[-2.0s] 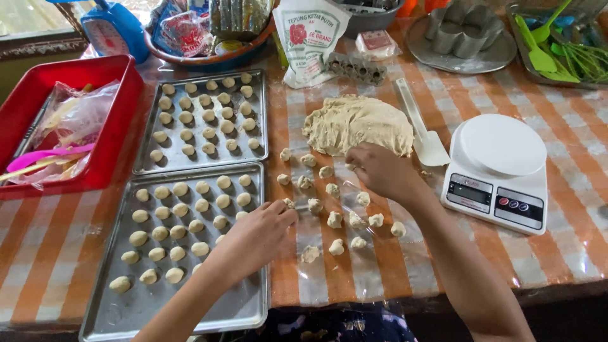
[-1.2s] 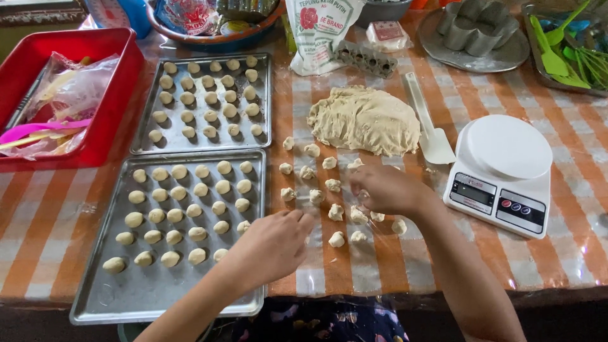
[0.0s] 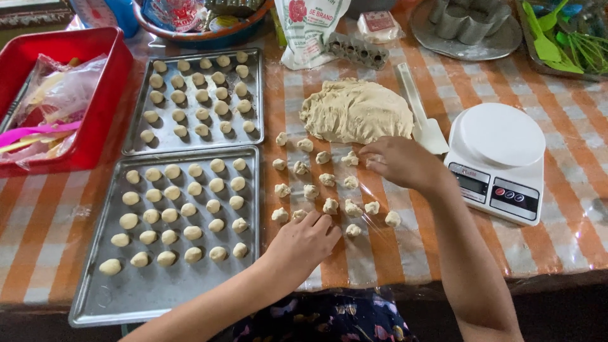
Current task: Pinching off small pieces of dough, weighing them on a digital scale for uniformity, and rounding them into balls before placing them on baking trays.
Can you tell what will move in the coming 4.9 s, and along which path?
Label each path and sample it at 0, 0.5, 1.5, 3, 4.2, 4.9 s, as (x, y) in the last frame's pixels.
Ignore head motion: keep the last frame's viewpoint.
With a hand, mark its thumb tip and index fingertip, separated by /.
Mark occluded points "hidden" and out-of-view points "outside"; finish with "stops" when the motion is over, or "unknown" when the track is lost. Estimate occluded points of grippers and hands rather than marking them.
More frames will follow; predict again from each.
left hand: (306, 243)/(325, 239) (274, 240)/(286, 205) (275, 249)/(292, 217) (287, 248)/(297, 219) (288, 250)/(295, 215) (287, 254)/(293, 240)
right hand: (369, 164)/(361, 156) (400, 225)/(396, 200) (389, 219)/(383, 189) (393, 218)/(387, 187) (391, 202)/(388, 169) (380, 194)/(381, 167)

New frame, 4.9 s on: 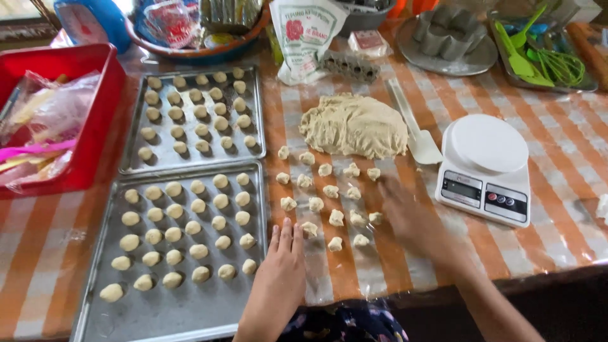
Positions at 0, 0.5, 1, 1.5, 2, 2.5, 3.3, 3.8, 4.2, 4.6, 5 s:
small dough piece: hidden hidden hidden hidden hidden hidden hidden (78, 320) (97, 314) stops
left hand: (294, 264)/(299, 250) (293, 261)/(301, 228) (292, 260)/(302, 228) (291, 260)/(302, 238) (290, 262)/(300, 239) (290, 258)/(307, 217) (337, 265)/(336, 257) (94, 320)/(81, 309) (110, 318)/(103, 311) (96, 295)/(48, 290) (272, 189)/(289, 175)
right hand: (383, 201)/(382, 175) (396, 223)/(385, 191) (398, 203)/(389, 176) (390, 198)/(395, 171) (380, 193)/(383, 169) (398, 228)/(389, 203) (376, 253)/(366, 216) (424, 216)/(419, 208) (421, 221)/(415, 214) (398, 239)/(391, 221) (372, 230)/(365, 218)

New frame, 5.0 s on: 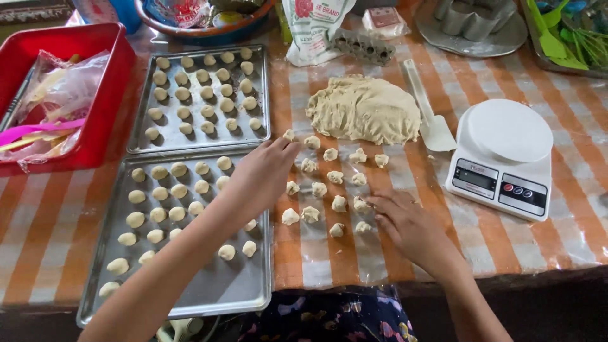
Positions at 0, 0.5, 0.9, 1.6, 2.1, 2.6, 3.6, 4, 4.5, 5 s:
left hand: (274, 172)/(292, 158) (283, 147)/(287, 142) (287, 139)/(289, 141) (278, 151)/(284, 154) (285, 139)/(286, 143) (281, 143)/(292, 152) (287, 142)/(287, 149) stops
right hand: (376, 216)/(370, 204) (419, 208)/(408, 187) (421, 194)/(414, 178) (400, 201)/(398, 174) (396, 195)/(399, 165) (370, 187)/(363, 161) (387, 199)/(392, 169) (382, 211)/(389, 177) (391, 200)/(407, 163) (367, 186)/(392, 136)

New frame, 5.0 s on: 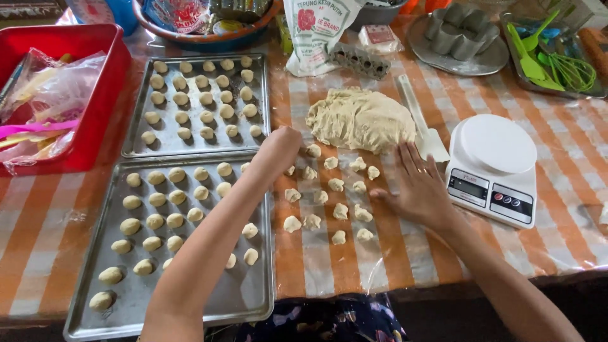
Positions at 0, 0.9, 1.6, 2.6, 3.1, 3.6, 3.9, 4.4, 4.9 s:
small dough piece: hidden hidden (168, 268) (132, 296) stops
left hand: (288, 149)/(288, 156) (421, 220)/(420, 222) (172, 276)/(172, 263) (145, 268)/(123, 254) (304, 150)/(307, 146) (297, 158)/(298, 154) (290, 167)/(299, 162) (297, 168)/(297, 161) (296, 168)/(297, 163)
right hand: (368, 197)/(393, 149) (474, 147)/(454, 137) (443, 155)/(424, 155) (377, 199)/(364, 171) (396, 199)/(383, 195) (397, 214)/(391, 191) (383, 226)/(376, 197) (397, 201)/(392, 171) (385, 209)/(384, 180)

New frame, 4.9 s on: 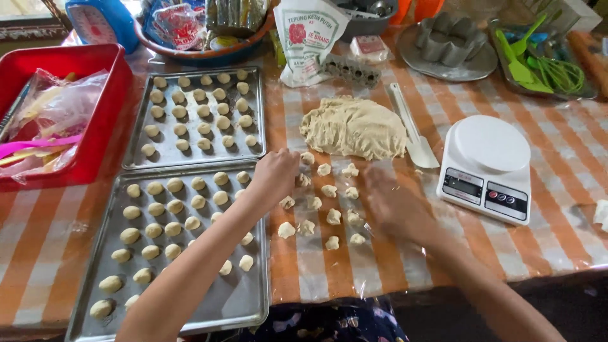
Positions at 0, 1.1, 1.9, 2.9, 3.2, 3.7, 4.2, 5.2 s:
left hand: (292, 174)/(293, 169) (294, 167)/(292, 173) (289, 171)/(289, 171) (291, 171)/(289, 169) (293, 165)/(292, 159) (317, 170)/(317, 171) (338, 179)/(343, 182) (246, 226)/(252, 210)
right hand: (378, 210)/(377, 183) (388, 205)/(386, 175) (396, 228)/(378, 202) (396, 203)/(379, 182) (401, 208)/(380, 189) (382, 199)/(371, 180) (372, 221)/(362, 196) (431, 179)/(417, 176)

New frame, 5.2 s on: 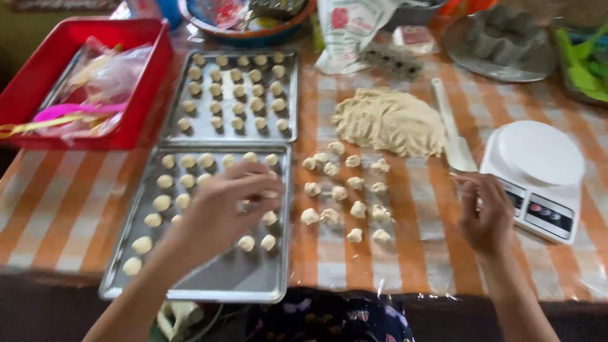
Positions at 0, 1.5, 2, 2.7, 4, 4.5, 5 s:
small dough piece: (246, 202) (187, 263) stops
left hand: (277, 208)/(285, 192) (331, 142)/(329, 142) (329, 140)/(325, 139) (327, 136)/(324, 136) (328, 140)/(325, 140) stops
right hand: (472, 183)/(456, 178) (418, 191)/(415, 175) (403, 219)/(394, 193) (392, 198)/(384, 172) (368, 168)/(376, 139) (370, 183)/(375, 153) (373, 184)/(378, 153)

